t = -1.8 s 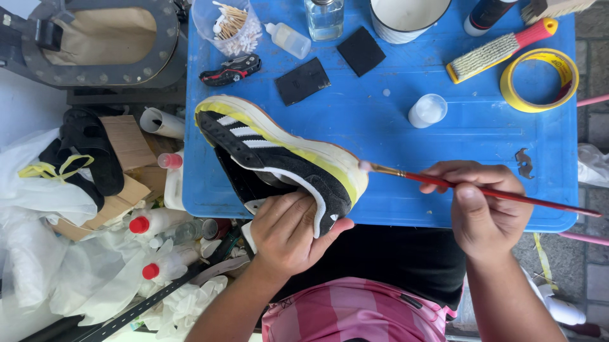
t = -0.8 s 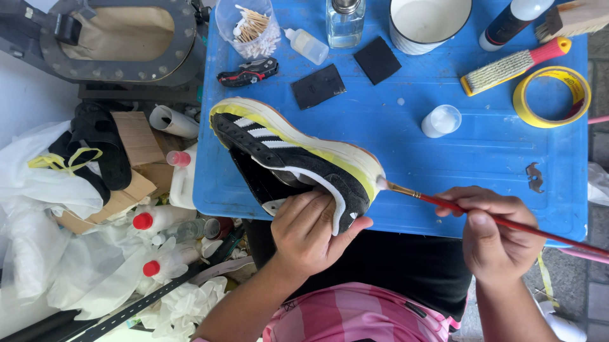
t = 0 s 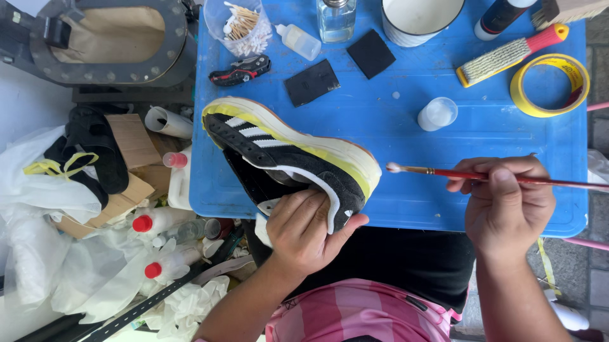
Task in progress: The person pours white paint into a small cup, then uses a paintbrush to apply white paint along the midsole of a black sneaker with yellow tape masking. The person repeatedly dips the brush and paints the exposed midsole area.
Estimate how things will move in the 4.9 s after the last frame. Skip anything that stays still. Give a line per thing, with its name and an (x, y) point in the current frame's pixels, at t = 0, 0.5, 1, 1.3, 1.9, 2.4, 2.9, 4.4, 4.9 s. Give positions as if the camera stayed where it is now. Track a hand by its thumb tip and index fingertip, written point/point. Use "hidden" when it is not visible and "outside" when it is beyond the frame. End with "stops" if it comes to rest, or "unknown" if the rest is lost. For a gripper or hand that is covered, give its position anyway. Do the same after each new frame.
black sneaker with yellow masking tape: (291, 161) (290, 161) (291, 161) (288, 158) (243, 169) (243, 165) (252, 147) (255, 149) (259, 138)
thin red-handled paintbrush: (500, 178) (481, 174) (473, 156) (494, 209) (521, 135) (533, 125) (464, 145) (527, 157) (462, 162)
left hand: (369, 217)/(339, 196) (371, 215)/(341, 195) (371, 215)/(343, 193) (372, 203)/(341, 190) (331, 159)/(298, 179) (323, 185)/(300, 165) (322, 178)/(303, 151) (323, 190)/(307, 165) (299, 180)/(301, 154)
right hand: (500, 173)/(488, 182) (487, 168)/(471, 178) (480, 151)/(461, 161) (485, 203)/(479, 195) (492, 119)/(499, 126) (554, 119)/(534, 134) (474, 137)/(458, 147) (543, 153)/(516, 163) (464, 161)/(453, 162)

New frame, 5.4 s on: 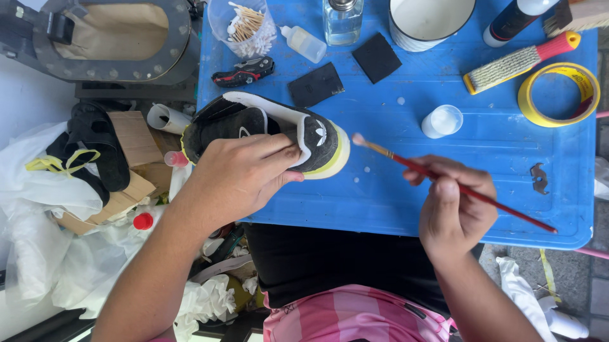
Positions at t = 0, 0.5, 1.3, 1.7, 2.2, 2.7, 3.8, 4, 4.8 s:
black sneaker with yellow masking tape: (264, 137) (272, 138) (272, 133) (268, 132) (269, 144) (263, 143) (273, 148) stops
thin red-handled paintbrush: (455, 185) (442, 161) (450, 153) (441, 189) (441, 212) (528, 153) (430, 220) (418, 224) (425, 215)
left hand: (299, 183)/(301, 154) (300, 190)/(299, 163) (298, 184)/(299, 157) (297, 177)/(295, 152) (306, 173)/(302, 136) (309, 168)/(301, 137) (304, 154)/(299, 124) (307, 155)/(301, 122) (308, 150)/(295, 124)
right hand: (445, 182)/(438, 172) (436, 166)/(427, 157) (452, 150)/(436, 150) (435, 187)/(425, 180) (434, 203)/(429, 189) (533, 149)/(523, 154) (422, 215)/(427, 197) (415, 217)/(418, 198) (419, 208)/(415, 189)

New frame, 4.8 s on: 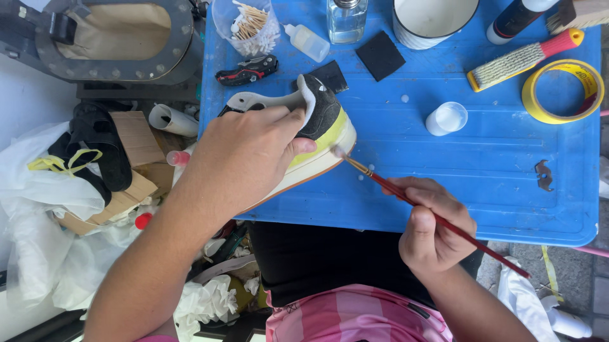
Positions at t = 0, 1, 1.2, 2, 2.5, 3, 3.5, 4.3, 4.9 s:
black sneaker with yellow masking tape: (275, 146) (278, 158) (276, 157) (278, 159) (273, 165) (274, 162) (296, 168) (292, 162) (292, 163)
thin red-handled paintbrush: (431, 213) (425, 220) (445, 208) (493, 202) (546, 151) (533, 125) (463, 188) (414, 216) (422, 214)
left hand: (314, 148)/(301, 121) (314, 145)/(296, 130) (313, 147)/(293, 133) (314, 141)/(293, 131) (308, 168)/(293, 123) (294, 149)/(299, 112) (319, 148)/(324, 106) (310, 144)/(319, 107) (314, 144)/(319, 105)
right hand: (426, 205)/(421, 187) (417, 210)/(420, 197) (439, 205)/(436, 187) (490, 204)/(481, 182) (513, 129)/(517, 138) (573, 128)/(536, 140) (452, 185)/(449, 174) (393, 209)/(402, 193) (402, 205)/(410, 195)

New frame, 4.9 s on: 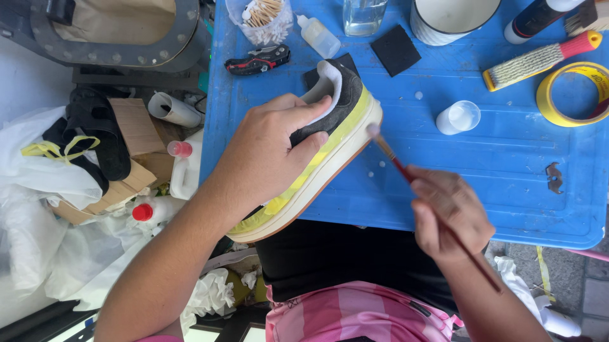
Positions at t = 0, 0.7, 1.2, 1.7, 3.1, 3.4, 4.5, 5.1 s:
black sneaker with yellow masking tape: (304, 155) (301, 156) (301, 159) (300, 156) (305, 156) (321, 152) (313, 138) (315, 139)
thin red-handled paintbrush: (435, 209) (453, 175) (454, 179) (415, 201) (539, 129) (488, 172) (450, 227) (438, 204)
left hand: (327, 135)/(334, 96) (325, 136)/(329, 100) (330, 136)/(335, 101) (328, 132)/(324, 100) (319, 146)/(309, 107) (335, 143)/(328, 102) (330, 131)/(320, 91) (326, 127)/(319, 87)
right hand: (415, 199)/(423, 189) (440, 164)/(433, 155) (437, 168)/(433, 158) (410, 195)/(407, 184) (567, 128)/(531, 139) (486, 172)/(476, 165) (428, 215)/(432, 197) (419, 188)/(424, 178)

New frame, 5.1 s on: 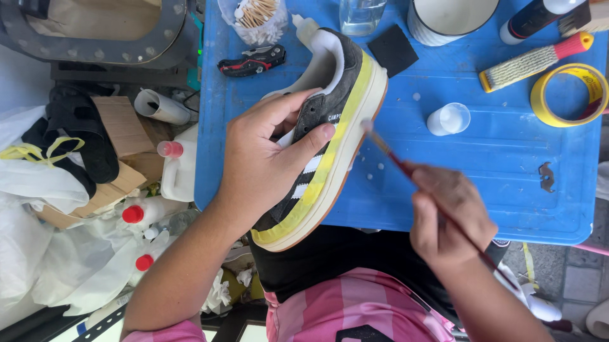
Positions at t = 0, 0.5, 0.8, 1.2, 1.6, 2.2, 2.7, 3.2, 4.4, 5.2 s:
black sneaker with yellow masking tape: (319, 143) (313, 141) (311, 142) (308, 140) (315, 143) (304, 149) (304, 149) (303, 145) (296, 141) (287, 140)
thin red-handled paintbrush: (441, 206) (469, 244) (457, 188) (517, 176) (525, 145) (526, 128) (448, 171) (448, 199) (443, 184) (453, 253)
left hand: (330, 130)/(323, 91) (324, 131)/(312, 107) (324, 130)/(311, 110) (321, 130)/(308, 109) (322, 126)/(307, 107) (309, 120)/(291, 102) (312, 122)/(295, 105) (312, 119)/(294, 102) (301, 114)/(282, 97) (290, 108)/(268, 97)
right hand: (422, 191)/(426, 180) (440, 230)/(437, 208) (429, 175)/(432, 163) (524, 187)/(500, 179) (496, 128)/(494, 135) (562, 133)/(525, 144) (431, 167)/(418, 160) (427, 189)/(422, 174) (413, 171)/(410, 159) (423, 236)/(417, 219)

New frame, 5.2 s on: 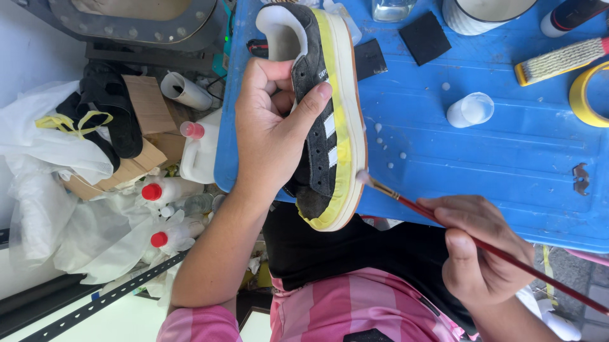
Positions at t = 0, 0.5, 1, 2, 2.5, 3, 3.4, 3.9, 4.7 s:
black sneaker with yellow masking tape: (319, 119) (315, 120) (284, 139) (304, 133) (322, 134) (316, 138) (313, 136) (310, 133) (312, 131)
thin red-handled paintbrush: (485, 245) (489, 237) (571, 147) (563, 134) (503, 158) (470, 156) (487, 175) (482, 192) (495, 198)
left hand: (326, 86)/(304, 73) (320, 85)/(294, 71) (292, 104)/(283, 95) (304, 136)/(329, 119) (306, 121)/(319, 113) (312, 130)/(323, 124) (308, 130)/(319, 121) (301, 127)/(315, 116) (299, 125)/(315, 110)
right hand: (454, 225)/(448, 209) (468, 219)/(463, 208) (559, 134)/(554, 141) (597, 138)/(563, 148) (511, 158)/(489, 161) (459, 158)/(445, 155) (476, 172)/(461, 168) (475, 192)/(459, 187) (479, 186)/(466, 176)

